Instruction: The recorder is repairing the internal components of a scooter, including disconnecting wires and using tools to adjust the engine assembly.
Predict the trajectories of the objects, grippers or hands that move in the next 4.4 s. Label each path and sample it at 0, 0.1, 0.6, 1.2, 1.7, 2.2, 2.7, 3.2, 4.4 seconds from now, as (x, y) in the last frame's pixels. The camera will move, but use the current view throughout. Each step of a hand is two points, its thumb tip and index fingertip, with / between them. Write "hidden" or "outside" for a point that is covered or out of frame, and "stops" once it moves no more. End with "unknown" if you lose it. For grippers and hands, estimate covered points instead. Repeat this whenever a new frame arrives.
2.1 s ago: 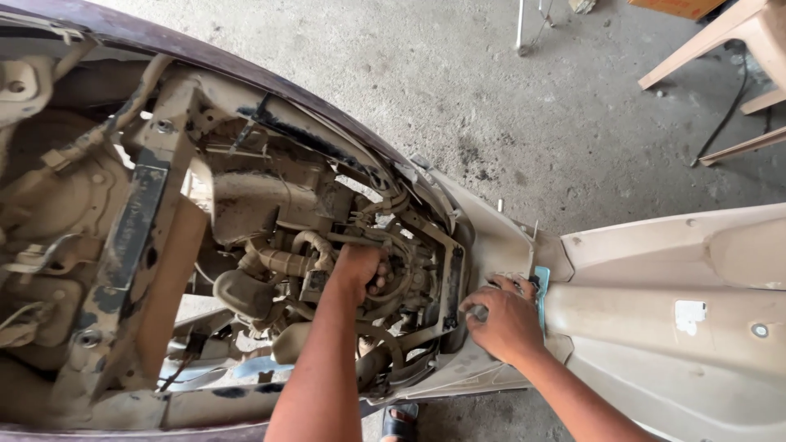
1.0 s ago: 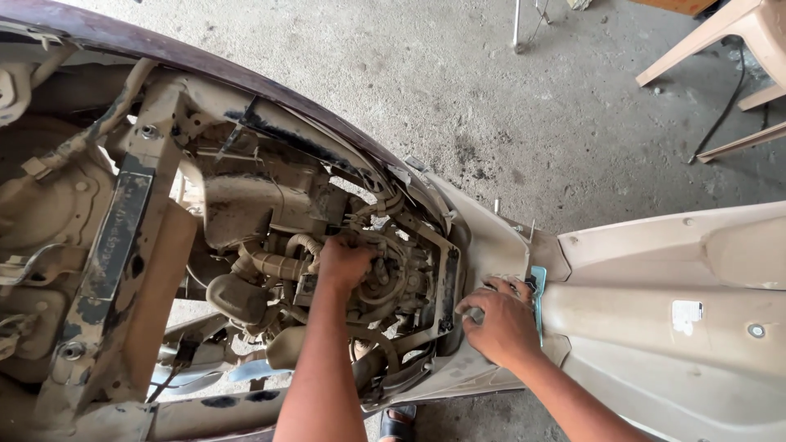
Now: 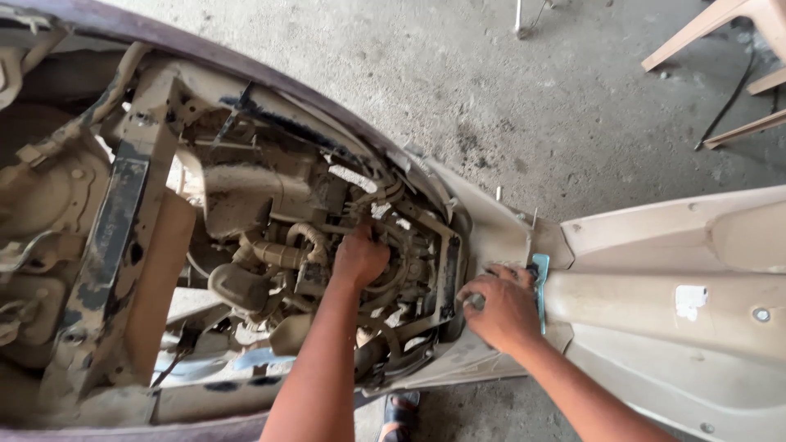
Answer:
left hand: (377, 244)/(374, 227) (376, 243)/(374, 227) (373, 243)/(373, 230) (371, 235)/(368, 221) (372, 231)/(370, 226) (376, 227)/(369, 226) (379, 229)/(370, 225) (385, 230)/(369, 227) (272, 296)/(279, 284)
right hand: (469, 309)/(462, 300) (467, 305)/(460, 298) (412, 246)/(419, 227) (396, 254)/(378, 229) (392, 258)/(375, 222) (389, 264)/(380, 225) (398, 264)/(386, 224) (400, 267)/(389, 228) (427, 305)/(424, 295)

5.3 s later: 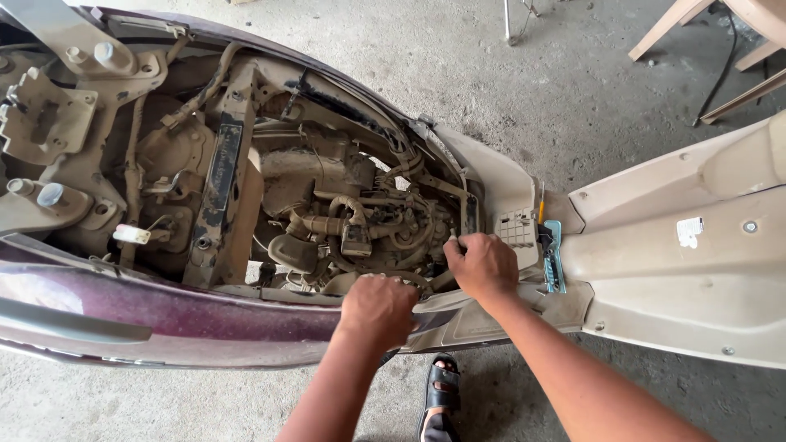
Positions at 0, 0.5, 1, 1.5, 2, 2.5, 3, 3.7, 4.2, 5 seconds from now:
left hand: (403, 316)/(392, 316) (431, 315)/(405, 320) (435, 311)/(411, 309) (438, 316)/(415, 317) (436, 314)/(423, 306) (432, 311)/(412, 312) (430, 314)/(409, 309) (432, 314)/(411, 312) (435, 305)/(412, 320) (433, 305)/(419, 322)
right hand: (449, 240)/(458, 263) (447, 249)/(458, 263) (447, 252)/(457, 265) (445, 264)/(457, 268) (448, 262)/(457, 261) (446, 263)/(457, 267) (444, 265)/(456, 266) (442, 267)/(453, 273) (457, 272)/(464, 273) (445, 213)/(435, 199)

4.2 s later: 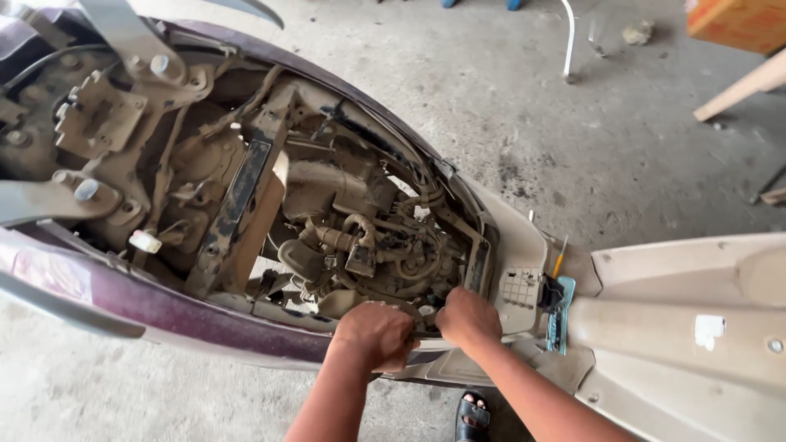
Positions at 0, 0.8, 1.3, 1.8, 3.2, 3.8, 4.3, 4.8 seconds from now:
left hand: (412, 347)/(385, 356) (411, 345)/(392, 359) (404, 341)/(391, 353) (406, 337)/(391, 349) (406, 338)/(386, 352) (406, 343)/(379, 353) (448, 219)/(429, 189) (351, 288)/(342, 293)
right hand: (446, 315)/(454, 317) (449, 253)/(443, 236) (454, 255)/(427, 230) (429, 247)/(430, 243) (478, 292)/(490, 285) (453, 318)/(451, 261) (458, 224)/(427, 203) (450, 289)/(454, 280)

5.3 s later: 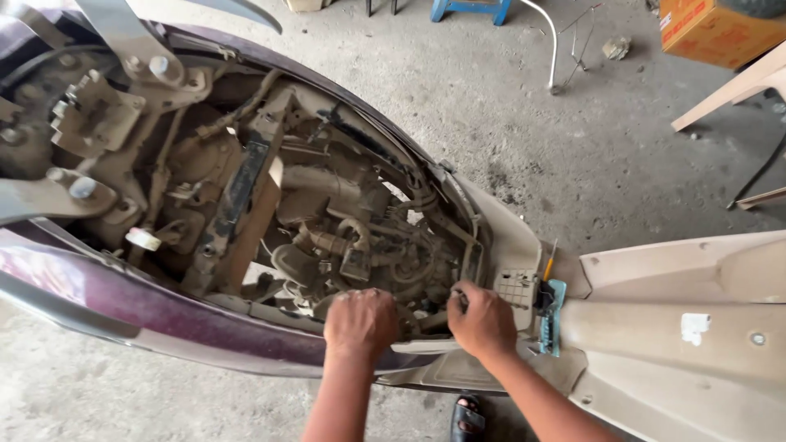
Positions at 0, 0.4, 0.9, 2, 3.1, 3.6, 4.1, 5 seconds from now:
left hand: (384, 307)/(377, 323) (388, 306)/(379, 321) (386, 304)/(375, 323) (376, 344)/(371, 321) (412, 293)/(393, 322) (410, 293)/(393, 318) (407, 293)/(390, 315) (405, 299)/(387, 306)
right hand: (453, 298)/(455, 294) (454, 295)/(454, 294) (452, 300)/(454, 295) (452, 324)/(461, 322) (456, 301)/(465, 306) (456, 298)/(465, 304) (457, 295)/(464, 305) (457, 293)/(464, 298)

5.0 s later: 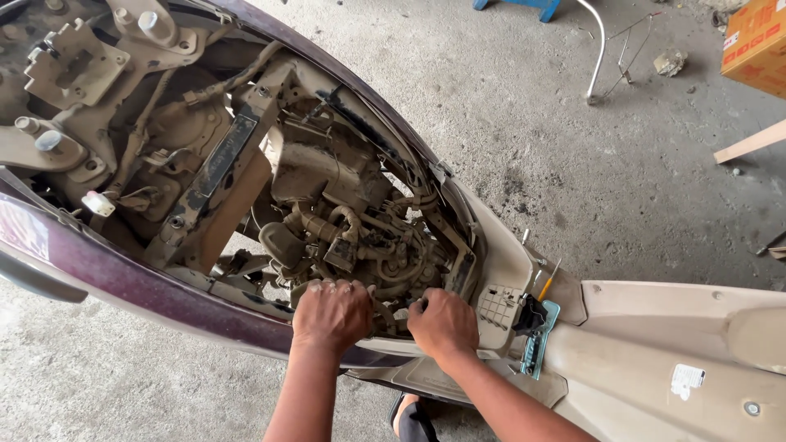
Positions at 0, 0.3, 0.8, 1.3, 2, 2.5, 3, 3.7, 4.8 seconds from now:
T-handle socket wrench: hidden hidden hidden hidden (476, 364) (476, 364) (471, 369) (458, 375) (458, 375)
right hand: (417, 304)/(425, 309) (417, 304)/(425, 309) (417, 304)/(426, 305) (417, 302)/(428, 305) (539, 327)/(539, 339) (492, 357)/(509, 334) (492, 374)/(501, 348) (493, 345)/(500, 323) (507, 329)/(512, 323)

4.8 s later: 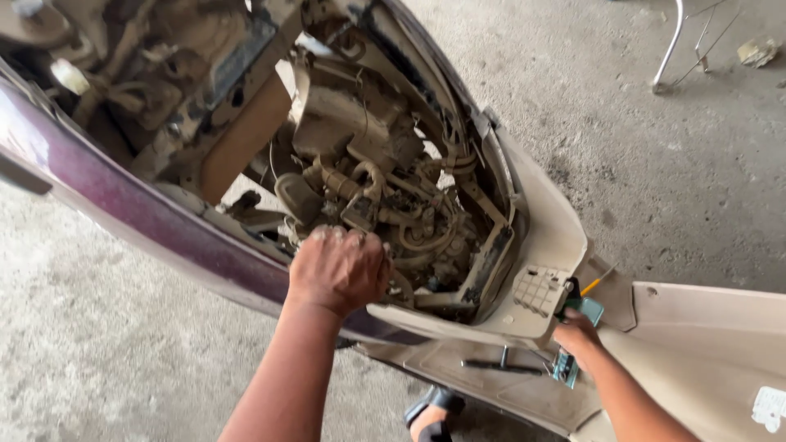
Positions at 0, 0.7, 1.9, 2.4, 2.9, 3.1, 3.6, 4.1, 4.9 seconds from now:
screwdriver with green handle and yellow shaft: (582, 293) hidden (368, 195) (366, 199) (362, 184) (372, 169) (385, 218) (444, 252) (591, 249)
left hand: (388, 258)/(356, 270) (394, 266)/(363, 273) (387, 269)/(358, 275) (387, 268)/(361, 274) (385, 271)/(360, 274) (384, 272)/(361, 271) (375, 277)/(357, 263) (454, 283)/(447, 282) (381, 281)/(369, 286)

